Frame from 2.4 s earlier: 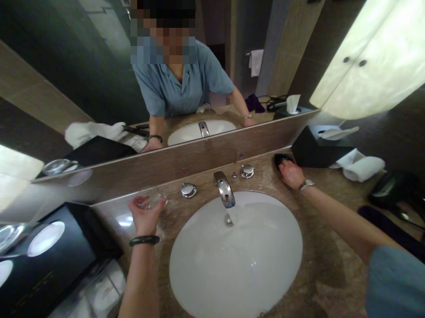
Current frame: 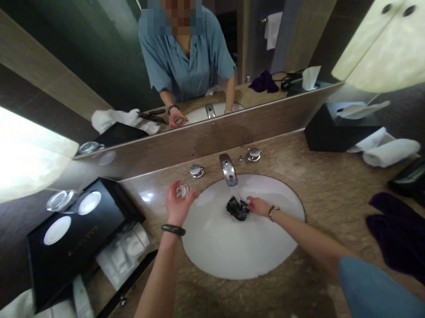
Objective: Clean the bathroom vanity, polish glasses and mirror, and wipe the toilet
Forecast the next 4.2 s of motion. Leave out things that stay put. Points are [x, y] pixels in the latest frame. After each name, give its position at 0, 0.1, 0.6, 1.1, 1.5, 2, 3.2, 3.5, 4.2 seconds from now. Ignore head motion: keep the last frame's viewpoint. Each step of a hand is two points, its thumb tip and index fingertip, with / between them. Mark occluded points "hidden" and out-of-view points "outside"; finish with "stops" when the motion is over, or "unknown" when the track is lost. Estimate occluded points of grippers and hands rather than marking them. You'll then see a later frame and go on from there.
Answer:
black square soap dish: [237, 208] [235, 210] [234, 209] [233, 209] [192, 234] [176, 242] [230, 204] [203, 206] [160, 213]
clear drinking glass: [182, 191] [173, 191] [166, 187] [160, 187] stops
purple cleaning cloth: [400, 234] [400, 234] [400, 234] [344, 239] [227, 228] [252, 224] [235, 219] [234, 222] [246, 201]
left hand: [195, 189]/[181, 182] [185, 188]/[171, 183] [186, 187]/[171, 179] [226, 205]/[227, 203] [188, 223]/[188, 220] [170, 233]/[176, 230] [232, 199]/[229, 194] [208, 207]/[209, 195] [156, 210]/[153, 204]
right hand: [249, 207]/[246, 202] [245, 209]/[242, 204] [302, 211]/[296, 202] [313, 227]/[310, 218] [230, 249]/[221, 238] [256, 248]/[248, 236] [237, 198]/[239, 202] [236, 210]/[233, 207] [251, 212]/[243, 201]

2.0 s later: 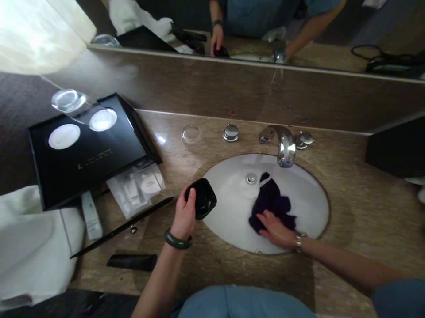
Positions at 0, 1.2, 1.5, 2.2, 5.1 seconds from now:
black square soap dish: [201, 199] [256, 180] [239, 173] [184, 161] [179, 154]
purple cleaning cloth: [272, 207] [251, 195] [248, 198] [261, 182] hidden
left hand: [194, 187]/[193, 184] [259, 176]/[256, 170] [237, 176]/[244, 164] [176, 156]/[174, 149] unknown
right hand: [260, 226]/[254, 213] [263, 177]/[260, 182] [255, 187]/[250, 183] [262, 193]/[256, 181] unknown

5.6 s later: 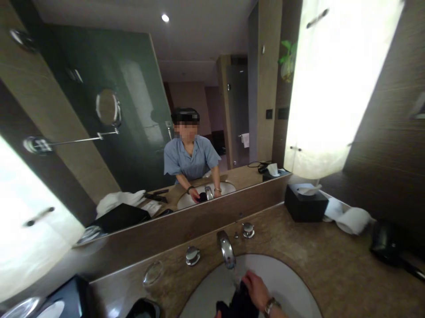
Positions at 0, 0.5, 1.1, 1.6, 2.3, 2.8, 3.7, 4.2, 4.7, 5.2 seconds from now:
purple cleaning cloth: [239, 305] [253, 305] outside outside [252, 272] outside [245, 301] outside outside [234, 311]
right hand: [242, 279]/[244, 284] [254, 285]/[255, 278] [235, 307]/[234, 312] [283, 315]/[271, 306] [269, 254]/[260, 258] [240, 278]/[231, 300] [249, 286]/[244, 286] [249, 308]/[235, 312] outside [238, 294]/[238, 289]

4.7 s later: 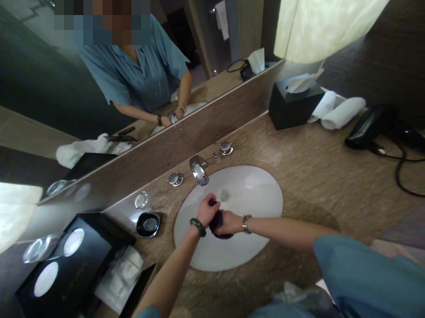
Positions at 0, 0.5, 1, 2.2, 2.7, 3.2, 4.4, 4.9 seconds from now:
purple cleaning cloth: [218, 222] [208, 212] [211, 210] outside hidden hidden hidden hidden
black hair dryer with cord: [375, 127] [375, 127] [375, 127] [375, 127] [375, 127] [375, 127] outside outside
left hand: [221, 203]/[216, 203] [196, 204]/[193, 202] [219, 190]/[218, 196] outside/[410, 272] unknown
right hand: [216, 234]/[216, 226] [209, 203]/[211, 198] [185, 267]/[203, 268] outside unknown

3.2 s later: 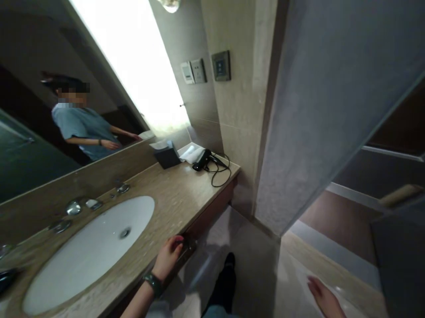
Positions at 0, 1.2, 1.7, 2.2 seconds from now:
black hair dryer with cord: [203, 160] [173, 175] [246, 246] outside
left hand: [182, 242]/[183, 240] [173, 164]/[172, 170] [252, 245]/[236, 247] outside
right hand: [302, 272]/[300, 273] [194, 194]/[186, 184] [198, 240]/[197, 236] outside

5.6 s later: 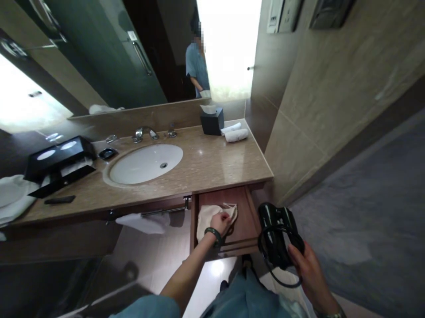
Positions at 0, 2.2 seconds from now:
cream drawstring bag: [214, 221] [228, 204]
left hand: [229, 220]/[230, 221] [236, 194]/[230, 197]
right hand: [289, 243]/[287, 238] [250, 209]/[246, 201]

